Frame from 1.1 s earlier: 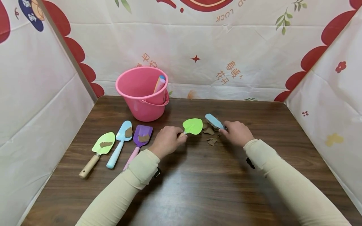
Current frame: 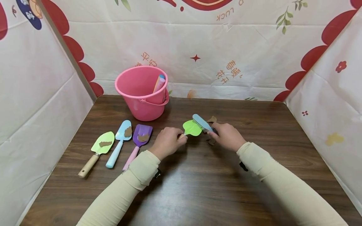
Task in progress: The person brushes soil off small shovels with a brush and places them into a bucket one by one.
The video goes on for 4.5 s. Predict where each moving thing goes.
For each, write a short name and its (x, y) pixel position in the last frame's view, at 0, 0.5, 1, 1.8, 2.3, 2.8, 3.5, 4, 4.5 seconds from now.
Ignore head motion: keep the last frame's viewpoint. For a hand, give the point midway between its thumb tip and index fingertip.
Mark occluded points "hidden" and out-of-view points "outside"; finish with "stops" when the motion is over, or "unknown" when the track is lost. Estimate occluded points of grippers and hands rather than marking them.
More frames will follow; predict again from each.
green leaf-shaped shovel: (190, 129) (190, 129) (190, 132) (189, 130) (189, 129) (189, 131) (191, 129) (173, 103) hidden
light blue brush: (204, 124) (208, 121) (199, 129) (198, 126) (208, 123) (198, 127) (210, 124) (220, 121) (224, 118)
left hand: (190, 138) (187, 139) (188, 140) (190, 139) (189, 139) (191, 140) (191, 139) (168, 117) unknown
right hand: (216, 133) (219, 130) (211, 137) (211, 134) (219, 131) (212, 134) (222, 132) (233, 129) (238, 130)

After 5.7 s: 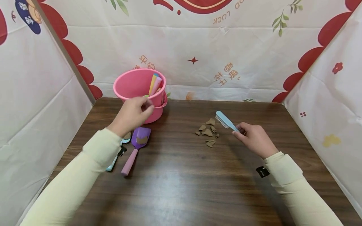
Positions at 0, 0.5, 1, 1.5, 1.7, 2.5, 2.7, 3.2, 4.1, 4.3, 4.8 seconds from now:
purple shovel with pink handle: (137, 148) (137, 148) (137, 148) (154, 139) (169, 131) (186, 131) (186, 132) (185, 134) (182, 137) stops
light blue brush: (227, 122) (225, 123) (220, 129) (209, 127) (201, 125) (195, 129) (195, 129) (196, 129) (199, 127) (192, 134) (195, 132)
left hand: (158, 108) (138, 154) (138, 157) (155, 145) (169, 138) (186, 137) (186, 138) (186, 139) (183, 141) stops
right hand: (239, 134) (237, 134) (233, 140) (222, 137) (215, 134) (209, 136) (210, 137) (210, 136) (213, 135) (208, 140) (210, 139)

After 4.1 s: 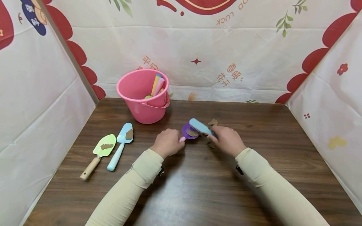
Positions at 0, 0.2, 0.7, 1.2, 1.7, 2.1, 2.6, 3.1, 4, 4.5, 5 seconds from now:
light blue brush: (202, 128) (195, 135) (198, 133) (201, 130) (203, 128) (196, 136) (201, 133) (202, 131) (210, 126) (201, 134) (199, 133)
right hand: (216, 136) (211, 141) (213, 140) (216, 138) (217, 136) (212, 143) (214, 140) (217, 139) (222, 134) (215, 141) (214, 141)

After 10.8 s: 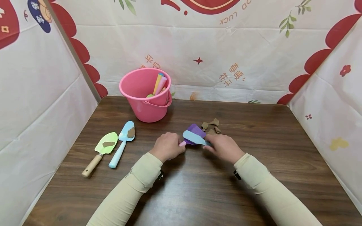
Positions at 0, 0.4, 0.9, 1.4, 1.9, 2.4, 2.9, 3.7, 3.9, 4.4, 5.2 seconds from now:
purple shovel with pink handle: (186, 142) (184, 138) (177, 128) (179, 129) (183, 136) stops
light blue brush: (196, 139) (214, 126) (212, 123) (207, 123) (193, 133) (200, 131) (204, 129) (198, 132) (201, 131) (212, 124) (210, 126)
left hand: (186, 147) (184, 144) (180, 131) (181, 134) (185, 143) stops
right hand: (213, 144) (226, 136) (227, 134) (221, 134) (209, 142) (213, 140) (217, 138) (212, 141) (214, 139) (223, 133) (222, 135)

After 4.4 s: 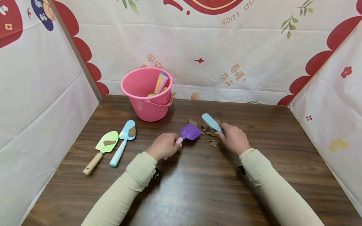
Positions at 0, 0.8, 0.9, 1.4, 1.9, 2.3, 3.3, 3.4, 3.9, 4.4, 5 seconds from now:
purple shovel with pink handle: (183, 137) (185, 137) (185, 137) (185, 136) (185, 135) (185, 135) (138, 76) (137, 80) hidden hidden hidden
light blue brush: (213, 124) (210, 126) (209, 125) (197, 130) (209, 124) (201, 127) (232, 125) (233, 125) (229, 126) (229, 128) (232, 129)
left hand: (185, 145) (187, 144) (187, 144) (187, 143) (187, 143) (187, 142) (139, 80) (138, 81) (152, 92) (161, 94) (143, 111)
right hand: (223, 133) (222, 135) (221, 135) (212, 139) (221, 133) (214, 137) (243, 136) (244, 137) (242, 137) (241, 138) (244, 140)

